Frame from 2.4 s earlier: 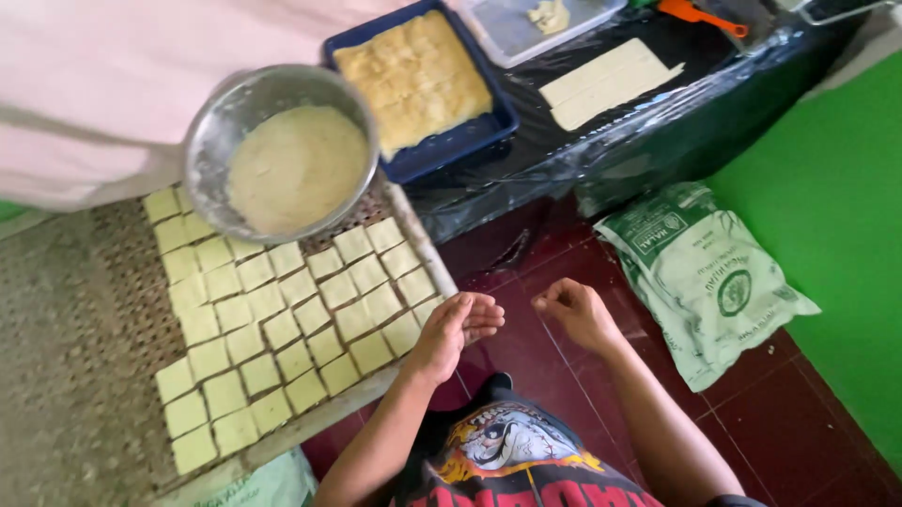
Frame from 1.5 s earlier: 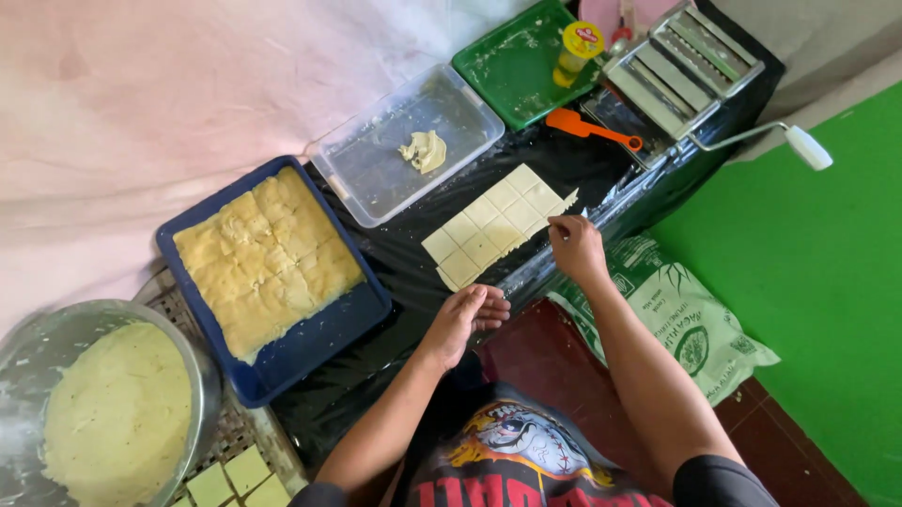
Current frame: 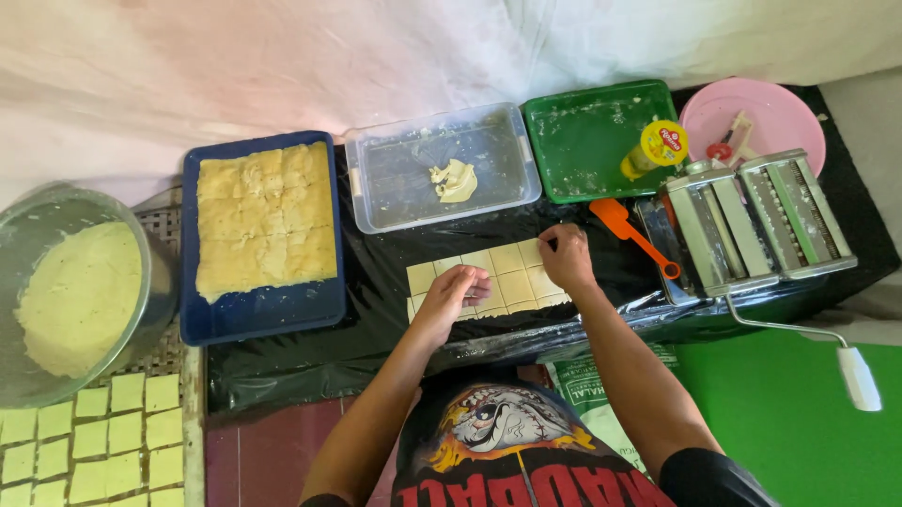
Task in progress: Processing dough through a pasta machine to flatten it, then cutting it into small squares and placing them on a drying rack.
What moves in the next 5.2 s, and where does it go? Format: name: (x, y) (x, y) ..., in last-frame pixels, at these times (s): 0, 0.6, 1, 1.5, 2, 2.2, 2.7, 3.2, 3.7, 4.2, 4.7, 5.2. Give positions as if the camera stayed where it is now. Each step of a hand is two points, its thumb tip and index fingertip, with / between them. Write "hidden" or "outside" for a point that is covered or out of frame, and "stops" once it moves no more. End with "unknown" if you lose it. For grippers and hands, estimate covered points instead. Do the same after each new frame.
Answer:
pale dough square: (531, 252) (536, 256) (497, 273) (490, 280) (491, 283) (490, 285) (489, 288) (488, 289) (485, 294) (474, 305) (437, 355) outside
pale dough square: (543, 280) (543, 280) (543, 280) (543, 280) (543, 280) (543, 280) (543, 280) (543, 280) (543, 280) (529, 276) (511, 274) (291, 459)
left hand: (469, 269)/(484, 277) (489, 244)/(502, 239) (458, 252)/(513, 258) (454, 258)/(505, 263) (456, 262)/(506, 266) (455, 263)/(505, 267) (457, 266)/(505, 272) (457, 266)/(504, 272) (452, 270)/(500, 275) (439, 287)/(487, 286) (398, 342)/(449, 332) outside/(286, 484)
right hand: (540, 243)/(545, 239) (549, 244)/(549, 222) (538, 258)/(524, 228) (555, 268)/(555, 254) (560, 267)/(554, 254) (563, 267)/(556, 257) (564, 268)/(552, 256) (549, 267)/(553, 261) (544, 267)/(545, 261) (529, 273)/(527, 262) (522, 250)/(518, 240) (284, 413)/(282, 407)

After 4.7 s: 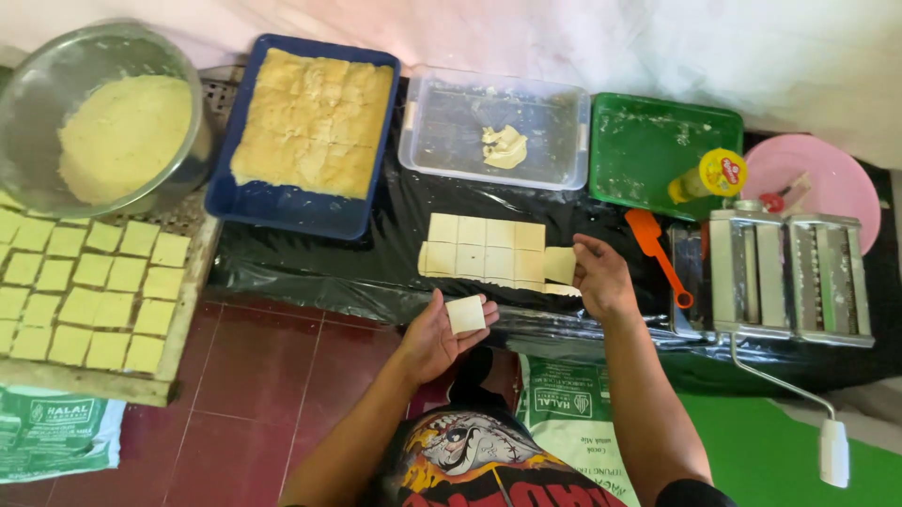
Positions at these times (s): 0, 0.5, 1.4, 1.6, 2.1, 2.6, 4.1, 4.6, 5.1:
pale dough square: (465, 314) (270, 407) outside outside outside outside outside (38, 173) (35, 171)
pale dough square: (560, 265) (298, 359) outside outside outside outside outside stops
left hand: (434, 288)/(484, 297) (227, 399)/(289, 378) outside/(11, 357) outside outside outside outside outside outside
right hand: (578, 246)/(576, 236) (314, 312)/(309, 307) outside outside outside outside outside/(10, 177) (37, 167)/(49, 162) (37, 160)/(43, 159)

